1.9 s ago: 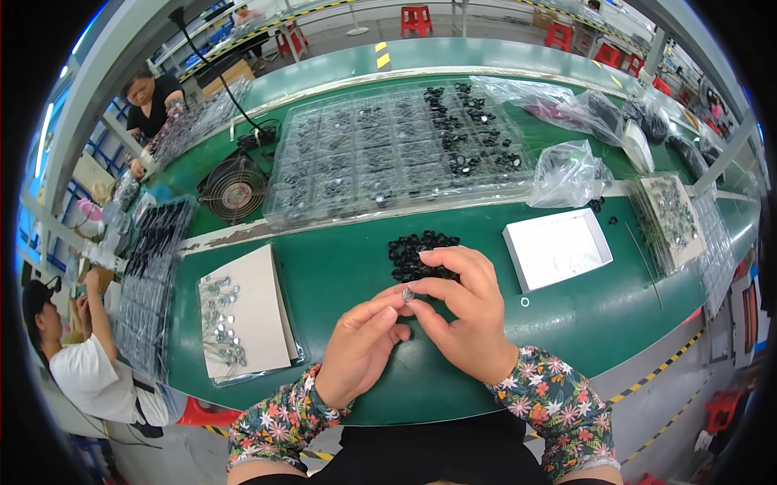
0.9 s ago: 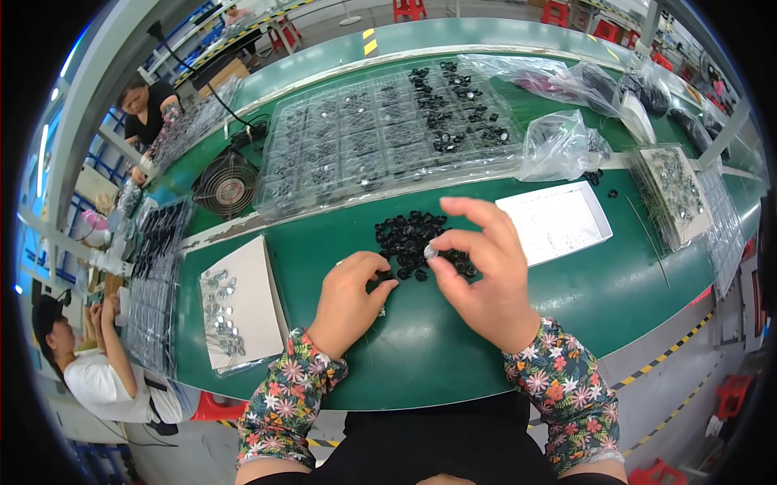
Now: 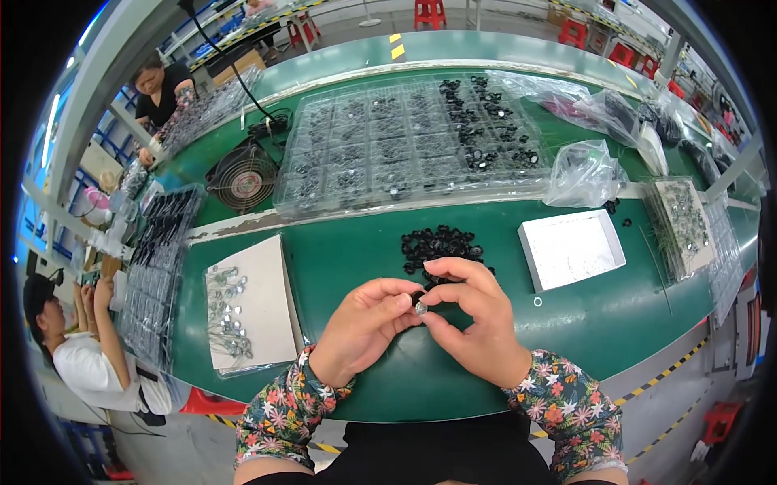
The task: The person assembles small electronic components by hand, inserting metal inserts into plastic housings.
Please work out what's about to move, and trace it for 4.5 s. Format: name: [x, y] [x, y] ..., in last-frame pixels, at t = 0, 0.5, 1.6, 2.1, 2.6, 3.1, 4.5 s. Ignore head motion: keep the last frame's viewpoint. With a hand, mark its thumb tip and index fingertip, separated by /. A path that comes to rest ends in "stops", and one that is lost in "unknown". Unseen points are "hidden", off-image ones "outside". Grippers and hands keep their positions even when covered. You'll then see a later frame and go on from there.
black plastic housing: [416, 297] [419, 301] [423, 307] [420, 305] [426, 307] [430, 305] [421, 297]
left hand: [404, 297]/[421, 285] [409, 308]/[421, 288] [419, 319]/[427, 299] [412, 314]/[426, 298] [418, 317]/[429, 300] [424, 318]/[434, 298] [420, 304]/[432, 286]
right hand: [432, 316]/[433, 300] [438, 311]/[443, 297] [439, 315]/[445, 305] [437, 316]/[440, 304] [432, 317]/[445, 300] [434, 311]/[442, 294] [437, 300]/[448, 295]

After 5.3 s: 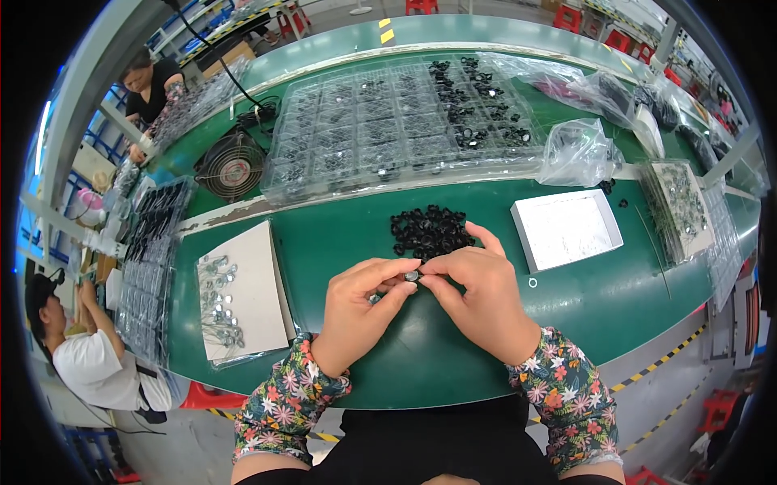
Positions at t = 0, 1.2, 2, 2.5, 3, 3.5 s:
round metal insert with thin wires: [412, 275] [440, 342] stops
black plastic housing: [412, 276] [441, 342] stops
round metal insert with thin wires: hidden hidden [392, 304] [392, 304] [390, 306] [392, 284]
left hand: [415, 288]/[422, 261] [436, 353]/[445, 340] [377, 282]/[380, 272] [377, 286]/[383, 275] [394, 317]/[396, 302] [396, 293]/[398, 279]
right hand: [433, 277]/[436, 274] [508, 261]/[512, 255] [541, 289]/[542, 276] [566, 262]/[569, 265] [530, 231]/[530, 226] [409, 301]/[415, 285]

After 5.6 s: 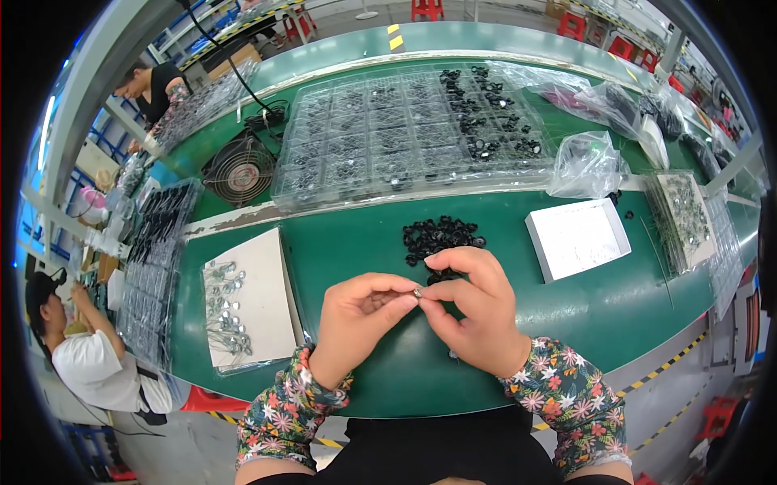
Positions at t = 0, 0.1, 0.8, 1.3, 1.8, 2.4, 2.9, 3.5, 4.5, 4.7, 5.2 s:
round metal insert with thin wires: [418, 292] [414, 296] [415, 294] [419, 296] [409, 285] [426, 288] [438, 287] [497, 246] [446, 292] stops
left hand: [416, 300]/[417, 283] [408, 299]/[413, 285] [412, 302]/[410, 288] [414, 305]/[415, 290] [398, 283]/[411, 281] [413, 297]/[432, 283] [422, 304]/[437, 278] [447, 292]/[451, 281] [432, 306]/[437, 277] stops
right hand: [431, 301]/[435, 290] [430, 305]/[432, 293] [436, 305]/[434, 293] [438, 300]/[441, 295] [570, 227]/[574, 226] [445, 297]/[450, 281] [453, 289]/[461, 284] [501, 255]/[511, 241] [458, 297]/[460, 289] [454, 299]/[457, 290] [453, 302]/[457, 294]

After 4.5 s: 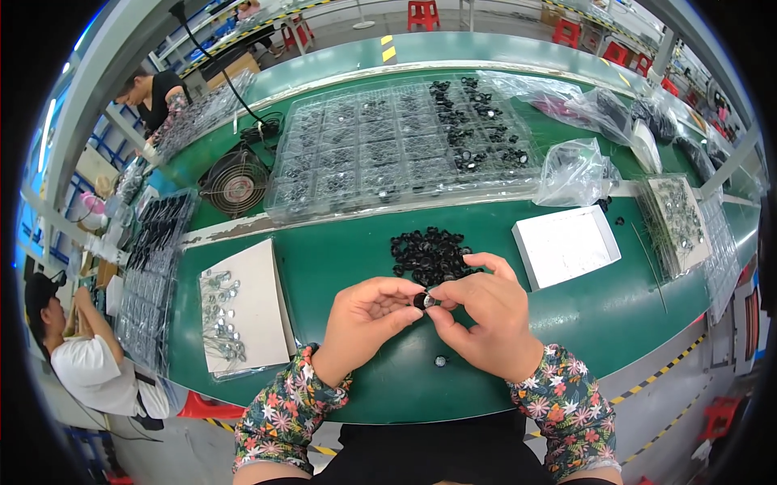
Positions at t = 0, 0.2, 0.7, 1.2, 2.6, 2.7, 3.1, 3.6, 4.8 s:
round metal insert with thin wires: [429, 301] [427, 302] [424, 305] [424, 304] [431, 320] [429, 307] [424, 302] hidden [413, 290]
black plastic housing: [420, 301] [420, 302] [420, 303] [420, 303] [431, 318] [429, 307] [424, 302] hidden [415, 292]
left hand: [418, 315]/[423, 287] [418, 315]/[423, 289] [415, 315]/[424, 290] [415, 313]/[426, 295] [427, 326]/[440, 309] [425, 319]/[438, 300] [421, 313]/[432, 291] [420, 309]/[430, 297] [418, 305]/[426, 277]
right hand: [443, 306]/[444, 298] [439, 307]/[441, 299] [438, 310]/[441, 303] [439, 312]/[442, 305] [434, 323]/[447, 300] [432, 318]/[442, 298] [432, 306]/[440, 298] [432, 306]/[444, 303] [440, 297]/[440, 291]

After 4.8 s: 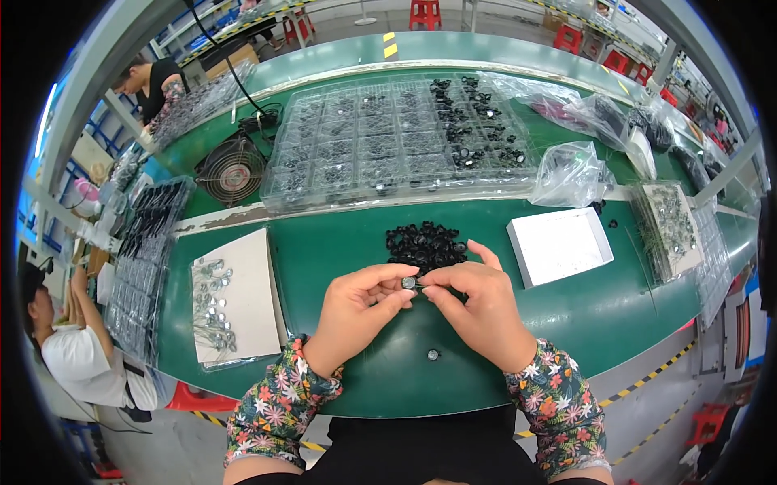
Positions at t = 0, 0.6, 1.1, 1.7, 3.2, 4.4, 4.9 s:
round metal insert with thin wires: [408, 283] [399, 282] [432, 332] [430, 344] stops
black plastic housing: [409, 284] [399, 282] [433, 333] [430, 345] stops
left hand: [412, 297]/[421, 270] [401, 291]/[412, 270] [431, 343]/[440, 325] [429, 356]/[437, 340] [372, 314]/[377, 302] [374, 326]/[377, 314] [379, 319]/[385, 303]
right hand: [434, 290]/[434, 284] [446, 296]/[437, 289] [494, 331]/[494, 329] [473, 352]/[462, 335] [440, 320]/[435, 315] [393, 326]/[390, 313] [398, 319]/[397, 307]

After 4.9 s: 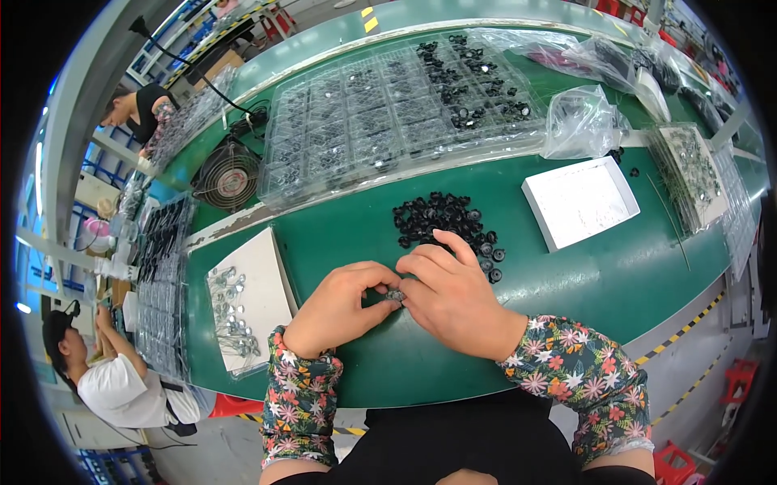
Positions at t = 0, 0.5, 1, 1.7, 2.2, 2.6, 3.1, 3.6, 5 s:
round metal insert with thin wires: [395, 295] [397, 287] [400, 281] [417, 275] [417, 280] [417, 283] [411, 281] [412, 279] [419, 276]
left hand: [397, 304]/[402, 286] [393, 296]/[395, 287] [392, 291]/[401, 272] [394, 276]/[396, 265] [413, 291]/[424, 280] [414, 279]/[429, 271] [405, 278]/[424, 270] [408, 277]/[425, 270] [414, 284]/[426, 275]
right hand: [418, 301]/[413, 290] [420, 296]/[416, 286] [426, 290]/[416, 275] [436, 281]/[424, 265] [435, 289]/[416, 275] [434, 284]/[435, 273] [433, 287]/[428, 274] [436, 290]/[431, 277] [435, 287]/[437, 285]

